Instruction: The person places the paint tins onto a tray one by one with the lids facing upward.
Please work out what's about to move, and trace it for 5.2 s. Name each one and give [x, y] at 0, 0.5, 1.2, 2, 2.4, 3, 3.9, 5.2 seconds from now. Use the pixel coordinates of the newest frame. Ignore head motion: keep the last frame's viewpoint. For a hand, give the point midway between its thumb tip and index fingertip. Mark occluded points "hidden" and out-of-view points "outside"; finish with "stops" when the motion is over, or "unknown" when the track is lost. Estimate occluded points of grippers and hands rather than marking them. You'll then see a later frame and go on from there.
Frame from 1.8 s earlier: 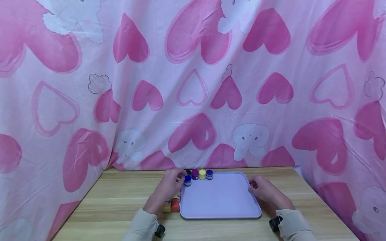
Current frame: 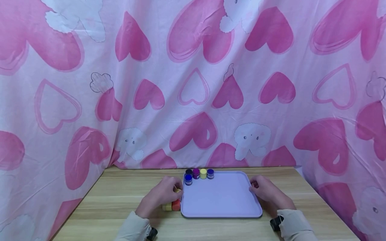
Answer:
yellow-lidded paint tin: [179, 192] [178, 191] [180, 185] [186, 178] [189, 175] [194, 173] [196, 175] [196, 178]
left hand: [182, 194] [182, 194] [185, 187] [190, 180] [195, 178] [199, 176] [200, 177] [199, 181]

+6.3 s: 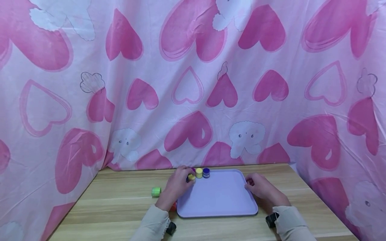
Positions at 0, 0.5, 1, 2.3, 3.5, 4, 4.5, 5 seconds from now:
green paint tin: [157, 192] [157, 192] [157, 192] [157, 192] [159, 189] [161, 186] [167, 182] [173, 178]
left hand: [195, 180] [194, 179] [187, 177] [159, 186] [160, 189] [162, 185] [169, 183] [176, 178]

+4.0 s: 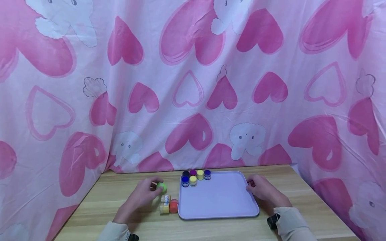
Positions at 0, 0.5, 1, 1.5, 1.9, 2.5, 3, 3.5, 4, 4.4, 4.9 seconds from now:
green paint tin: [162, 187] [168, 184] [174, 180] [183, 177] [189, 174] [194, 173] [197, 174] [198, 174] [201, 176] [200, 179] [201, 181]
left hand: [163, 187] [170, 185] [177, 180] [185, 176] [192, 173] [197, 172] [201, 175] [201, 175] [204, 178] [202, 182] [201, 182]

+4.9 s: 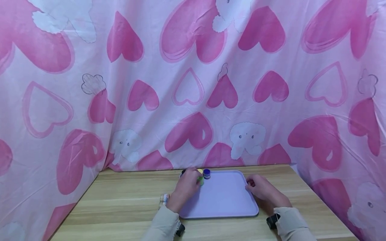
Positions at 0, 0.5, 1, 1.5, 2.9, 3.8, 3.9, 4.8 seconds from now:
left hand: [201, 182] [200, 181] [199, 179] [196, 180] [172, 191] [166, 200] [166, 200] [168, 194]

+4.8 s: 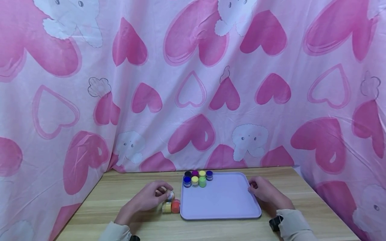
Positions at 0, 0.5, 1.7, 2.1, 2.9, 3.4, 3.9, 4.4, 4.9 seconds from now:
ochre-lidded paint tin: [170, 196] [174, 191] [190, 185] [195, 182] [204, 176] [208, 176] [209, 177] stops
left hand: [171, 195] [176, 192] [190, 186] [197, 182] [205, 179] [209, 178] [212, 177] [212, 181] [213, 181]

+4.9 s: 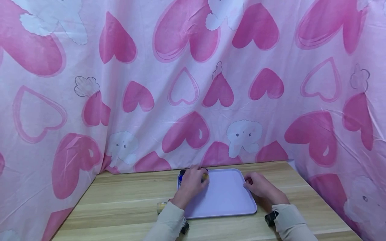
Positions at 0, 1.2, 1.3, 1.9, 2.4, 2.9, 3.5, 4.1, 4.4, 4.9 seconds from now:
left hand: [208, 179] [203, 174] [201, 175] [192, 181] [185, 186] [177, 193] [176, 204] stops

